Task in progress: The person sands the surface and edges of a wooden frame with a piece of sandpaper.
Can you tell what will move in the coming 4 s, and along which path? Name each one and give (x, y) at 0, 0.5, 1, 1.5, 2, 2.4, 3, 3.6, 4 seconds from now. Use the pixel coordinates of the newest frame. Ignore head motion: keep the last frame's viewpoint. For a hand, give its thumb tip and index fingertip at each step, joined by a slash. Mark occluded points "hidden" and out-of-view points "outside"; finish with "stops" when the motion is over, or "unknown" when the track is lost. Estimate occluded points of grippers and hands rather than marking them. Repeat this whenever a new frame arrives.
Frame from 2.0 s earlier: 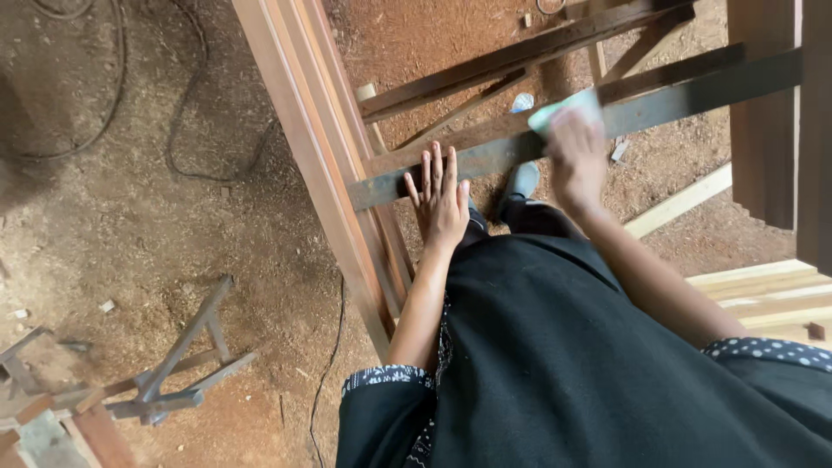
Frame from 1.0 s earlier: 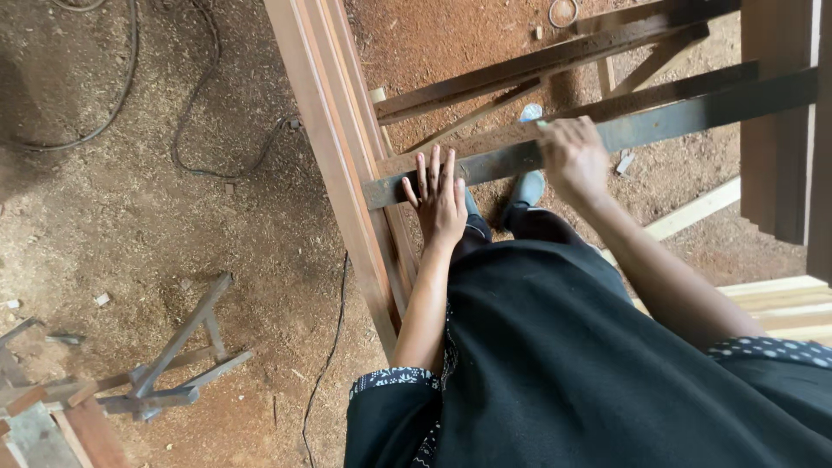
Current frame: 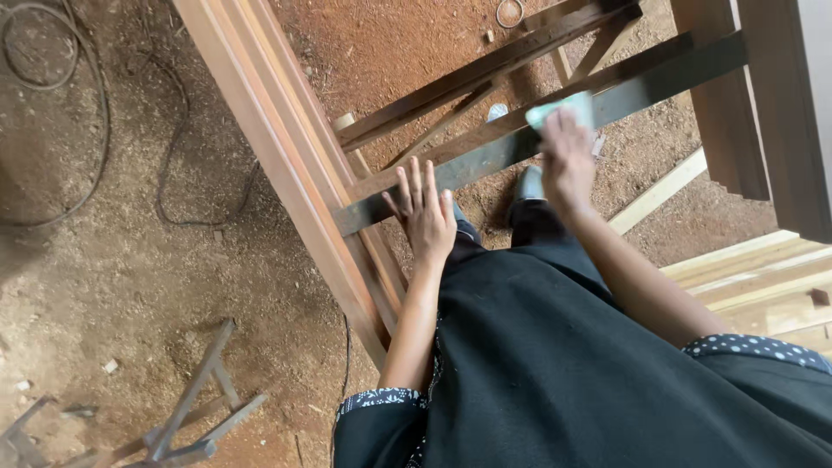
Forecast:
pale green sandpaper: (563, 116) (550, 132) (694, 51) (607, 106) (689, 51) (614, 85) (675, 50) (680, 50) (669, 46)
left hand: (444, 190)/(425, 161) (516, 158)/(499, 127) (517, 150)/(500, 122) (553, 145)/(540, 110) (552, 141)/(539, 107) (553, 144)/(539, 110) (561, 140)/(546, 103) (585, 129)/(571, 94) (565, 137)/(545, 99)
right hand: (547, 144)/(548, 114) (576, 153)/(560, 128) (665, 85)/(638, 83) (631, 127)/(611, 104) (645, 104)/(633, 84) (617, 114)/(609, 97) (654, 86)/(649, 84) (661, 79)/(664, 58) (639, 60)/(646, 67)

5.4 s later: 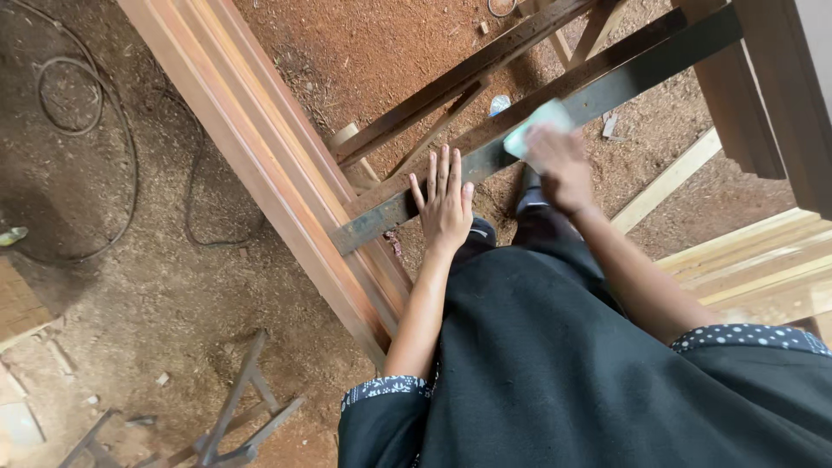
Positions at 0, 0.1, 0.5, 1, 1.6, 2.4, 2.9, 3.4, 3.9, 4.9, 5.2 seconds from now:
pale green sandpaper: (538, 133) (584, 111) (683, 71) (500, 155) (401, 193) (415, 199) (514, 121) (600, 91) (603, 95) (606, 89) (609, 89)
left hand: (469, 183)/(454, 150) (468, 182)/(454, 148) (468, 182)/(455, 151) (455, 194)/(432, 168) (398, 220)/(370, 202) (392, 224)/(368, 204) (434, 196)/(412, 168) (509, 150)/(485, 124) (550, 128)/(530, 96) (554, 163)/(545, 124) (556, 163)/(537, 123)
right hand: (543, 156)/(532, 131) (559, 142)/(562, 114) (647, 101)/(643, 71) (508, 188)/(491, 161) (418, 220)/(392, 198) (427, 222)/(401, 204) (513, 142)/(498, 129) (605, 116)/(596, 73) (639, 120)/(617, 85) (623, 123)/(604, 96) (625, 124)/(606, 94)

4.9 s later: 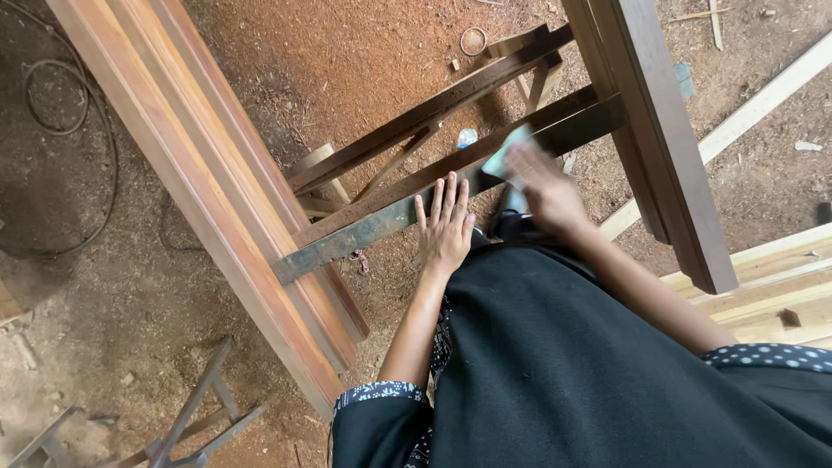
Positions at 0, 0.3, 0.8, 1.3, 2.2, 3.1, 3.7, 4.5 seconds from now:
pale green sandpaper: (511, 155) (511, 156) (545, 127) (398, 223) (339, 233) (325, 246) (403, 213) (515, 157)
left hand: (472, 213)/(463, 179) (473, 213)/(455, 178) (428, 222)/(400, 196) (358, 250)/(331, 225) (324, 265)/(309, 232) (307, 273)/(295, 240) (384, 236)/(367, 206) (454, 193)/(436, 168)
right hand: (527, 185)/(509, 161) (526, 186)/(507, 160) (533, 150)/(529, 124) (407, 254)/(389, 230) (359, 258)/(336, 235) (336, 265)/(314, 248) (406, 244)/(393, 222) (531, 179)/(519, 150)

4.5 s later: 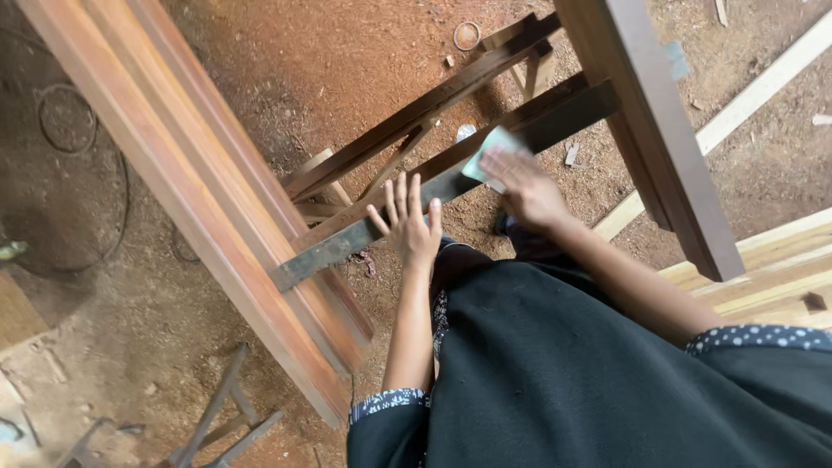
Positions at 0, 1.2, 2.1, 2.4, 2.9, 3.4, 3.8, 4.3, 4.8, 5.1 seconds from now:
pale green sandpaper: (493, 157) (565, 99) (549, 124) (603, 81) (631, 87) (659, 136) (658, 117) (696, 159) (681, 138) (698, 191)
left hand: (434, 198)/(415, 174) (441, 187)/(425, 165) (499, 176)/(490, 139) (500, 175)/(494, 138) (490, 172)/(483, 138) (497, 170)/(491, 138) stops
right hand: (511, 179)/(496, 150) (545, 138)/(542, 128) (568, 153)/(549, 122) (614, 114)/(608, 77) (632, 148)/(608, 105) (643, 167)/(625, 134) (653, 161)/(642, 122) (685, 189)/(672, 158) (672, 177)/(660, 147) (688, 209)/(678, 178)

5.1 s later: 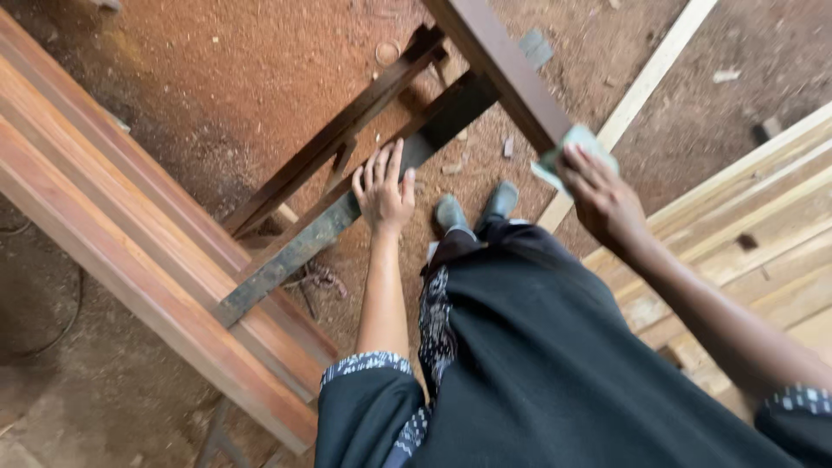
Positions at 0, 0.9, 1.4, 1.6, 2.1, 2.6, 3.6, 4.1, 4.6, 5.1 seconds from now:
pale green sandpaper: (573, 160) (586, 178) (615, 174) (611, 172) (606, 163) (543, 93) (581, 164) (539, 125) (577, 179) (558, 121)
left hand: (409, 170)/(396, 143) (524, 165)/(510, 127) (566, 120)/(561, 77) (566, 124)/(556, 83) (567, 115)/(546, 77) (557, 157)/(521, 151) (616, 168)/(576, 196) (607, 191)/(572, 216) (612, 203)/(570, 218) (617, 198)/(575, 202)
right hand: (570, 178)/(553, 152) (590, 207)/(571, 176) (626, 212)/(604, 189) (628, 204)/(604, 184) (629, 179)/(593, 172) (575, 107)/(548, 121) (600, 157)/(577, 175) (560, 145)/(546, 154) (611, 173)/(588, 196) (587, 135)/(563, 157)

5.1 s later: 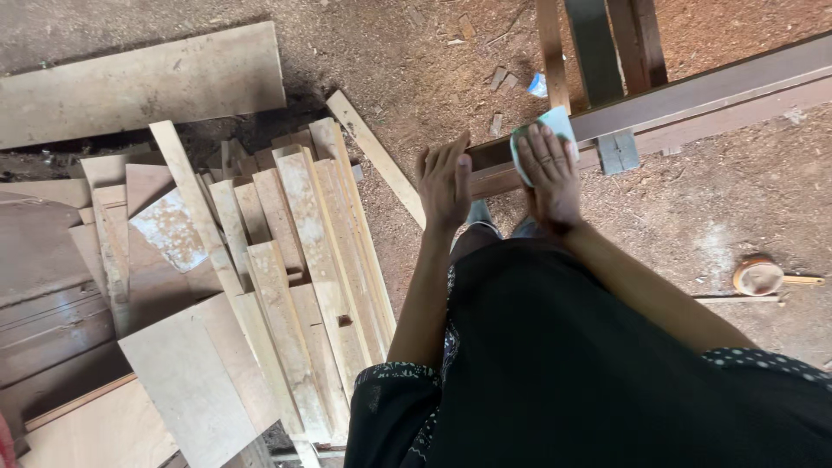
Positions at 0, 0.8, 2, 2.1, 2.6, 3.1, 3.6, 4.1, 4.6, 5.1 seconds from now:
pale green sandpaper: (543, 146) (551, 135) (613, 122) (647, 88) (638, 82) (631, 80) (629, 89) (671, 67) (607, 109) (612, 105)
left hand: (460, 157)/(465, 132) (493, 159)/(484, 126) (566, 146)/(546, 112) (564, 146)/(544, 113) (564, 145)/(552, 111) (566, 142)/(551, 109) (561, 121)/(554, 104) stops
right hand: (515, 172)/(509, 139) (550, 154)/(545, 122) (614, 143)/(597, 114) (646, 114)/(625, 95) (622, 95)/(606, 89) (626, 104)/(615, 75) (611, 130)/(607, 97) (644, 110)/(646, 73) (611, 124)/(596, 105) (598, 138)/(604, 129)

